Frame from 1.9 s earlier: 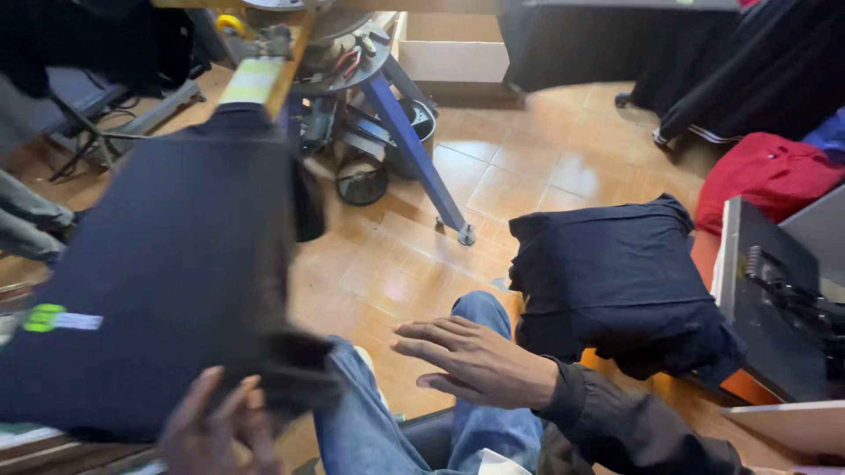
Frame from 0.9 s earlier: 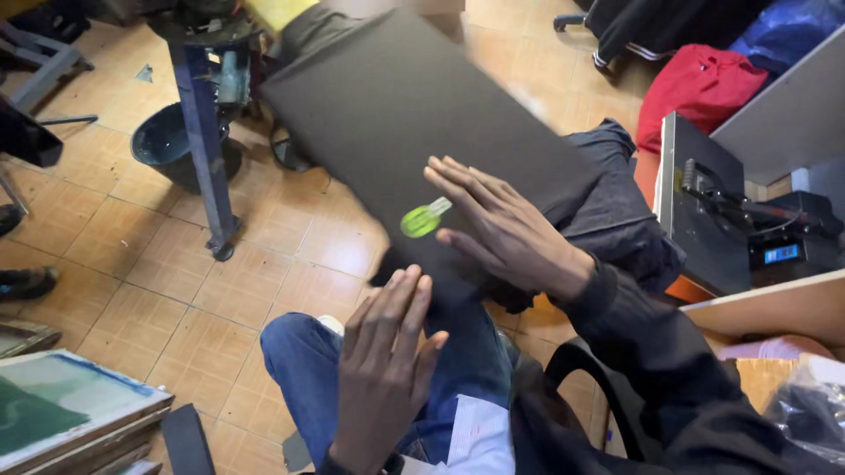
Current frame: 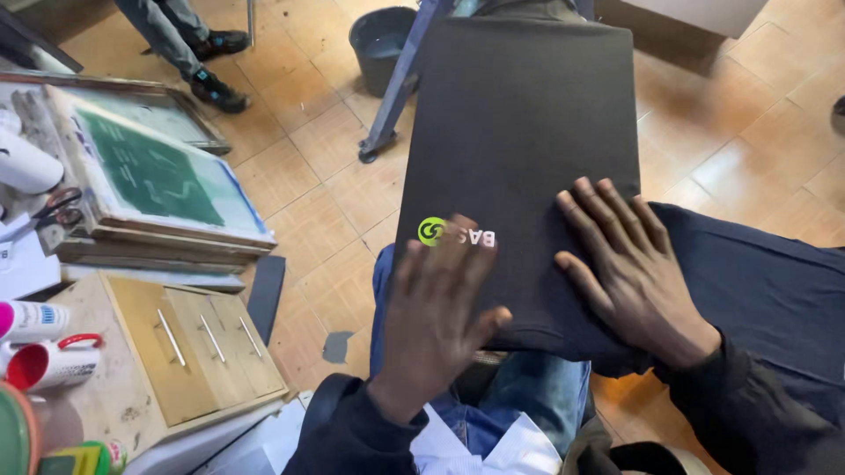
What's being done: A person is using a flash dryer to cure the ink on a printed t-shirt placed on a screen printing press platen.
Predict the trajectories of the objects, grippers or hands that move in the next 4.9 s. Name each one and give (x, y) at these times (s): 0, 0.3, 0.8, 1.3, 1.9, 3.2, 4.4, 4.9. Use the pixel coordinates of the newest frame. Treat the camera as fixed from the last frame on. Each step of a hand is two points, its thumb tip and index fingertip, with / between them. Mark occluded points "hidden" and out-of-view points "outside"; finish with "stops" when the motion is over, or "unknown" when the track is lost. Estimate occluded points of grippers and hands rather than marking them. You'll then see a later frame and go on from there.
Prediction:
black printed t-shirt on platen: (522, 178) (526, 176) (556, 170) (563, 195) (550, 179) (491, 197) outside outside
black printed t-shirt on platen: hidden hidden hidden hidden hidden outside outside (575, 185)
left hand: (510, 313)/(492, 239) (482, 281)/(431, 207) (477, 283)/(455, 220) (482, 282)/(452, 216) (482, 276)/(456, 211) (438, 270)/(400, 210) (538, 334)/(546, 321) (602, 352)/(587, 268)
right hand: (561, 262)/(561, 197) (559, 263)/(590, 185) (542, 265)/(569, 192) (592, 231)/(599, 176) (583, 208)/(617, 143) (553, 242)/(553, 180) (635, 328)/(653, 263) (590, 302)/(587, 230)

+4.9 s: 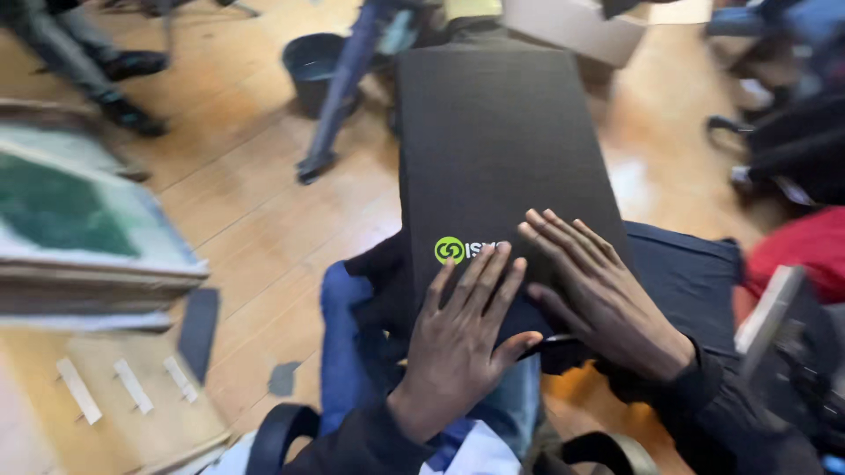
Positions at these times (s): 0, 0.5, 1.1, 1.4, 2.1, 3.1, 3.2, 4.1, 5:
black printed t-shirt on platen: (508, 191) (488, 197) (486, 199) (481, 197) (485, 193) (486, 175) (483, 176) (470, 184) (273, 81)
left hand: (543, 337)/(524, 263) (497, 315)/(458, 239) (480, 303)/(444, 229) (473, 286)/(423, 213) (442, 296)/(402, 238) (429, 300)/(398, 242) (426, 296)/(399, 243) (413, 293)/(386, 243) (336, 301)/(357, 293)
right hand: (530, 295)/(521, 229) (536, 264)/(544, 198) (525, 289)/(506, 234) (559, 196)/(575, 145) (528, 282)/(529, 220) (527, 255)/(534, 207) (524, 256)/(532, 208) (513, 265)/(516, 216) (506, 328)/(504, 277)

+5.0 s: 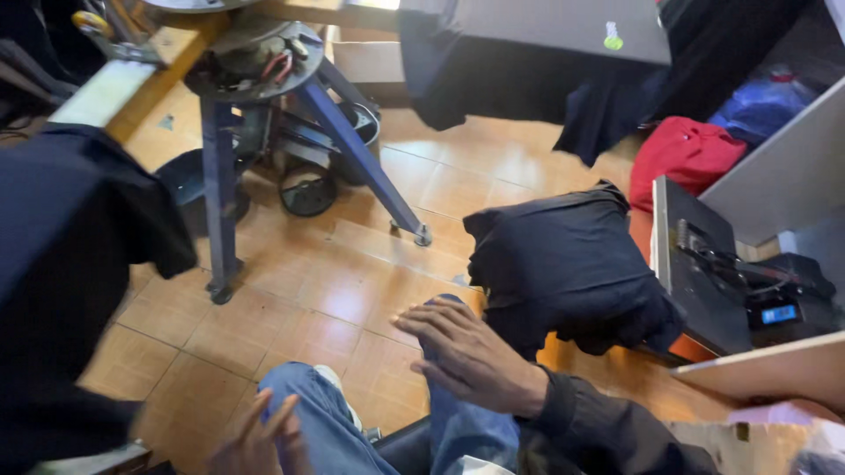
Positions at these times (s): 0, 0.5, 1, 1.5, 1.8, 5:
black printed t-shirt on platen: (541, 46) (541, 46) (355, 258) (345, 263) (342, 271) (164, 344)
left hand: (274, 415)/(289, 397) (426, 371)/(417, 343) (421, 350)/(363, 288) (355, 374)/(260, 343) (343, 384)/(262, 347) unknown
right hand: (410, 368)/(392, 323) (486, 300)/(471, 255) (416, 346)/(374, 296) (420, 322)/(406, 255) (416, 330)/(400, 264) (358, 444)/(330, 401)

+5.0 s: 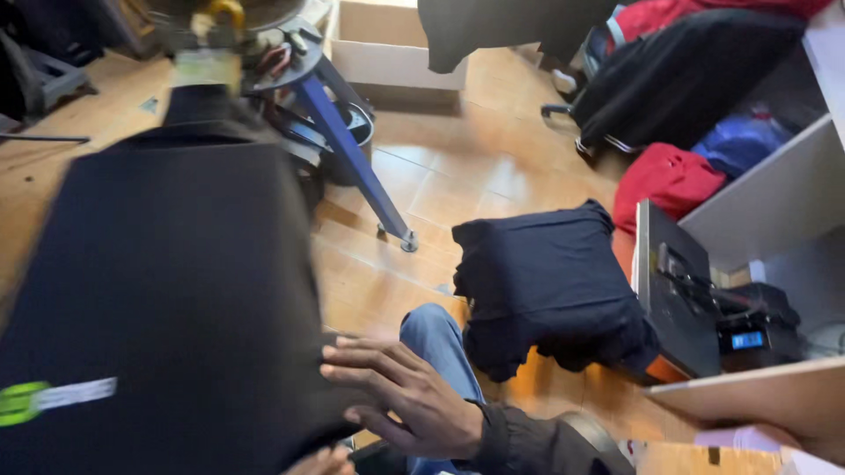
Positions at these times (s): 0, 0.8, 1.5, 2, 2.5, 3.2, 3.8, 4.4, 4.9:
black printed t-shirt on platen: (508, 26) (508, 26) (366, 243) (337, 250) (350, 255) (346, 265) (343, 245) stops
black printed t-shirt on platen: (165, 303) (125, 177) hidden hidden hidden hidden hidden hidden hidden
right hand: (349, 414)/(324, 371) (469, 360)/(458, 352) (429, 333)/(393, 281) (395, 347)/(347, 297) (378, 301)/(336, 263) (387, 361)/(335, 305) (397, 330)/(350, 286) stops

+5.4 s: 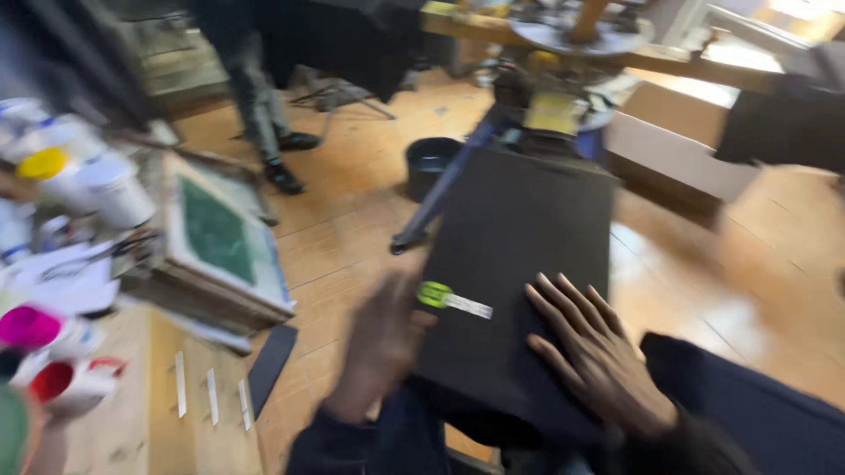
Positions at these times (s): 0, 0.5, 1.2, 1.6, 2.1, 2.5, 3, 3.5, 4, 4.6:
black printed t-shirt on platen: (522, 284) (346, 199) (317, 73) stops
black printed t-shirt on platen: (790, 121) (790, 121) (790, 121) (633, 280) (574, 286) (566, 293) (558, 285) stops
left hand: (423, 320)/(408, 280) (384, 381)/(395, 363) (623, 448)/(633, 416) (641, 429)/(636, 361) (524, 371)/(498, 301) (520, 371)/(476, 295) (512, 362)/(479, 293) (510, 360)/(484, 300) (511, 362)/(487, 300) (533, 361)/(515, 292)
right hand: (536, 345)/(534, 287) (571, 400)/(579, 360) (696, 420)/(700, 365) (653, 425)/(647, 352) (575, 406)/(572, 339) (570, 406)/(565, 340) (613, 332)/(611, 277) (578, 354)/(572, 297) (580, 354)/(574, 299) (589, 329)/(588, 274)

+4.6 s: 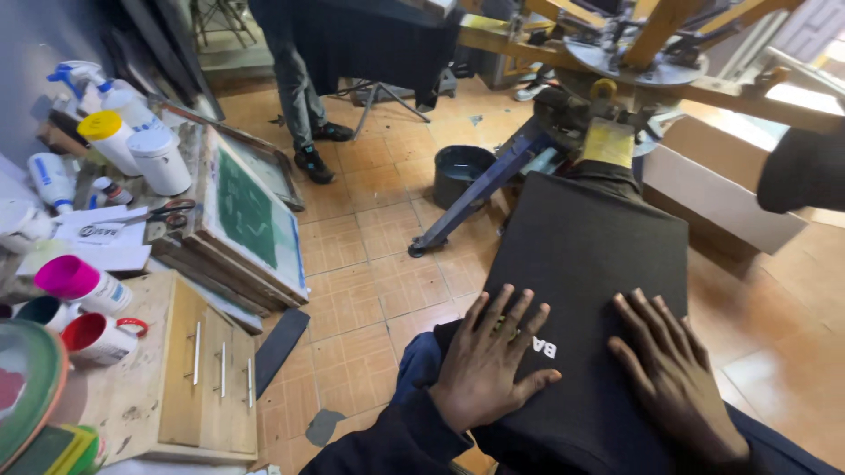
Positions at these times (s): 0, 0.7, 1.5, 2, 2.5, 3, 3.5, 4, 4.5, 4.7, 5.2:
black printed t-shirt on platen: (588, 303) (559, 305) (382, 60) stops
black printed t-shirt on platen: (803, 169) (803, 169) (803, 169) (803, 169) (622, 325) (625, 326) (619, 319) (619, 307) stops
left hand: (559, 376)/(548, 306) (515, 339)/(512, 281) (577, 452)/(581, 393) (609, 468)/(608, 394) (616, 451)/(613, 371) (609, 429)/(602, 358) (598, 424)/(590, 348) (587, 419)/(581, 338) stops
right hand: (616, 353)/(621, 299) (621, 346)/(650, 298) (639, 441)/(647, 393) (712, 445)/(728, 397) (656, 429)/(662, 367) (660, 410)/(677, 354) (650, 405)/(664, 349) (652, 388)/(665, 350) stops

